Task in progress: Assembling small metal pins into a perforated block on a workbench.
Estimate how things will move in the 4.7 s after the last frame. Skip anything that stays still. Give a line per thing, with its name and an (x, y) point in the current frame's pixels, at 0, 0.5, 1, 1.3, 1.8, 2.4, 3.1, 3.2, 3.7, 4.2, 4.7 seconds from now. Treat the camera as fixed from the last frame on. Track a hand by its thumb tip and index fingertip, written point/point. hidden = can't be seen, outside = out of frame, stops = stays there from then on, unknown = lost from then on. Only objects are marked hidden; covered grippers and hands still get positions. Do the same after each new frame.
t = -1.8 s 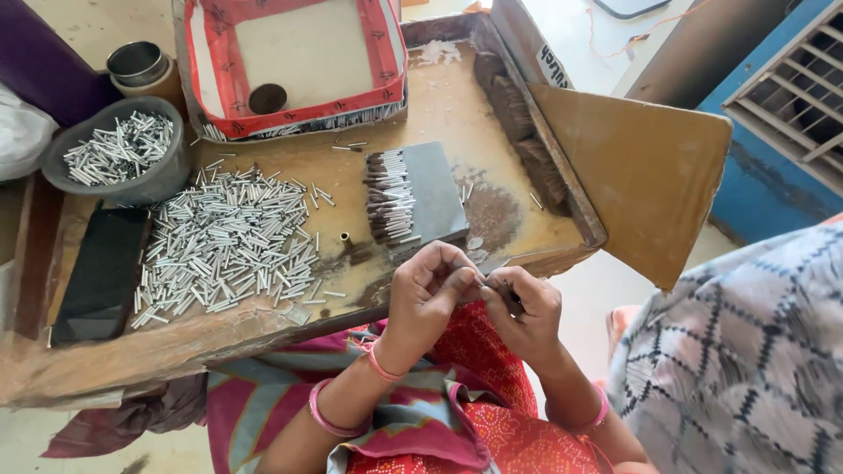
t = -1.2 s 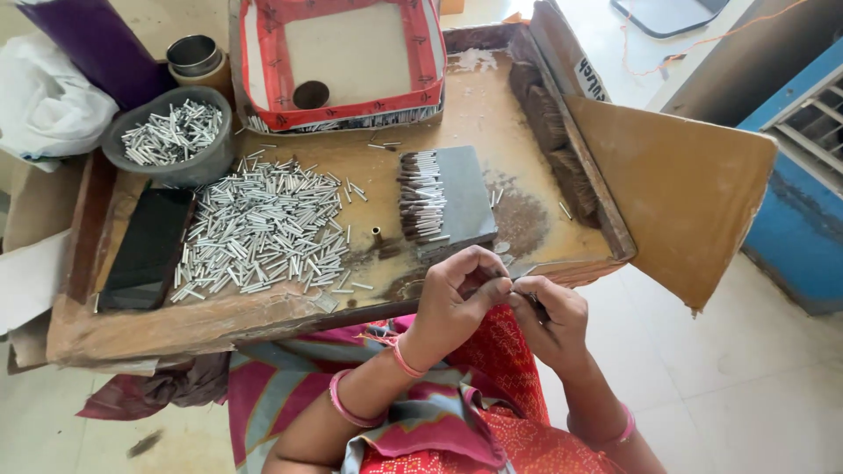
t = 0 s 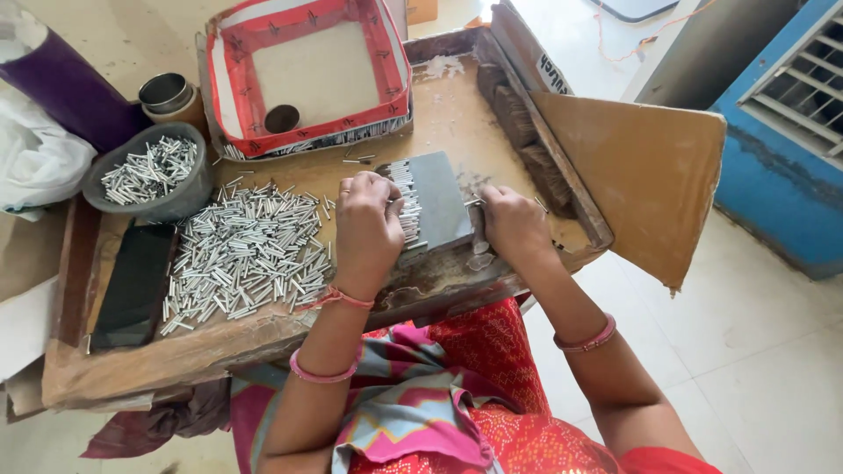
small silver metal tube: (473, 203) (475, 219) (477, 240) (465, 226) (475, 255) (480, 279) (483, 292) (485, 290) (483, 286) (392, 205) hidden
small silver metal tube: (457, 210) (457, 210) (457, 210) (457, 210) (457, 210) (457, 210) (457, 210) (457, 210) (457, 210) (470, 216) (478, 252)
tuft of dark brown bristles: (508, 288) (507, 275) (506, 261) (505, 268) (505, 281) (517, 303) (512, 311) (516, 307) (511, 303) (515, 285) (518, 268)
left hand: (399, 204)/(397, 198) (489, 276)/(488, 262) (469, 235)/(471, 225) (461, 226)/(459, 221) (469, 250)/(466, 248) (473, 281)/(479, 272) (478, 287)/(477, 284) (480, 289)/(475, 287) (480, 285)/(473, 282) (393, 209)/(390, 206) (480, 261)/(474, 242)
right hand: (488, 204)/(487, 199) (496, 261)/(497, 255) (481, 252)/(484, 234) (496, 233)/(492, 215) (487, 263)/(476, 235) (489, 288)/(493, 286) (487, 301)/(490, 295) (487, 300)/(492, 295) (491, 293)/(494, 292) (480, 220)/(470, 211) (491, 261)/(495, 252)

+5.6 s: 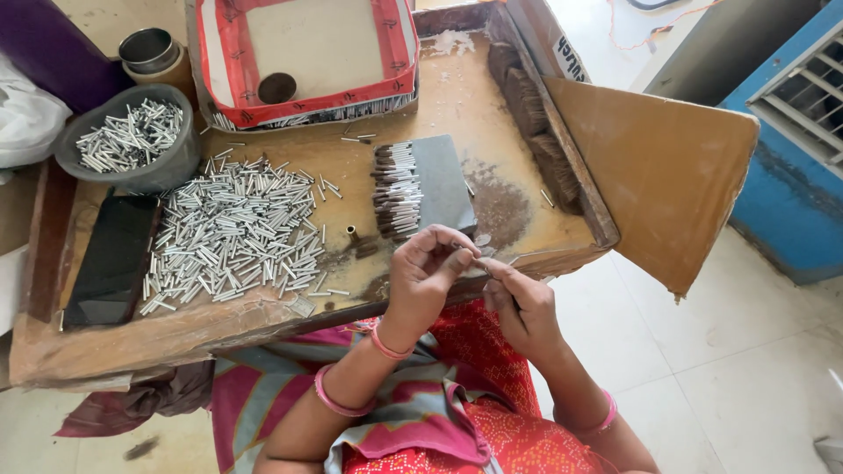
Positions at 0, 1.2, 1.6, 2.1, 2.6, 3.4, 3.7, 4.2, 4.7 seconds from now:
small silver metal tube: (476, 258) (495, 276) (503, 279) (400, 187) hidden hidden hidden hidden hidden
small silver metal tube: (469, 187) (469, 187) (469, 187) (477, 180) (476, 203) (473, 251) (474, 260) (488, 277) (487, 283)
tuft of dark brown bristles: (512, 300) (530, 306) (526, 305) (522, 275) (518, 249) (509, 291) (512, 302) (518, 300) (516, 307)
left hand: (467, 252)/(468, 249) (498, 289)/(481, 282) (495, 277)/(488, 274) (406, 189)/(407, 182) (483, 268)/(486, 251) (474, 253)/(472, 249) (471, 263)/(470, 255) (477, 271)/(476, 267) (479, 277)/(479, 274)
right hand: (497, 280)/(482, 258) (502, 291)/(509, 286) (504, 286)/(507, 283) (477, 191)/(482, 182) (499, 247)/(502, 243) (489, 266)/(489, 230) (490, 275)/(483, 242) (493, 283)/(498, 283) (493, 291)/(493, 285)

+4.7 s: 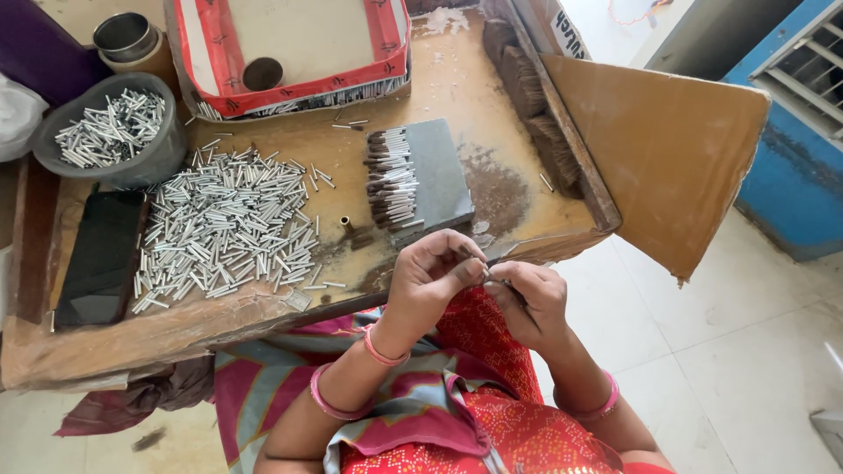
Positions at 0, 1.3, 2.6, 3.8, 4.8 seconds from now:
small silver metal tube: (486, 271) (394, 183) hidden hidden hidden
small silver metal tube: hidden (462, 241) (467, 252) (488, 272) (479, 275)
left hand: (477, 265)/(478, 262) (396, 184)/(395, 181) (462, 251)/(459, 248) (476, 270)/(475, 269) (472, 269)/(465, 267)
right hand: (492, 279)/(492, 273) (471, 245)/(476, 239) (479, 271)/(475, 229) (491, 280)/(499, 277) (484, 282)/(489, 278)

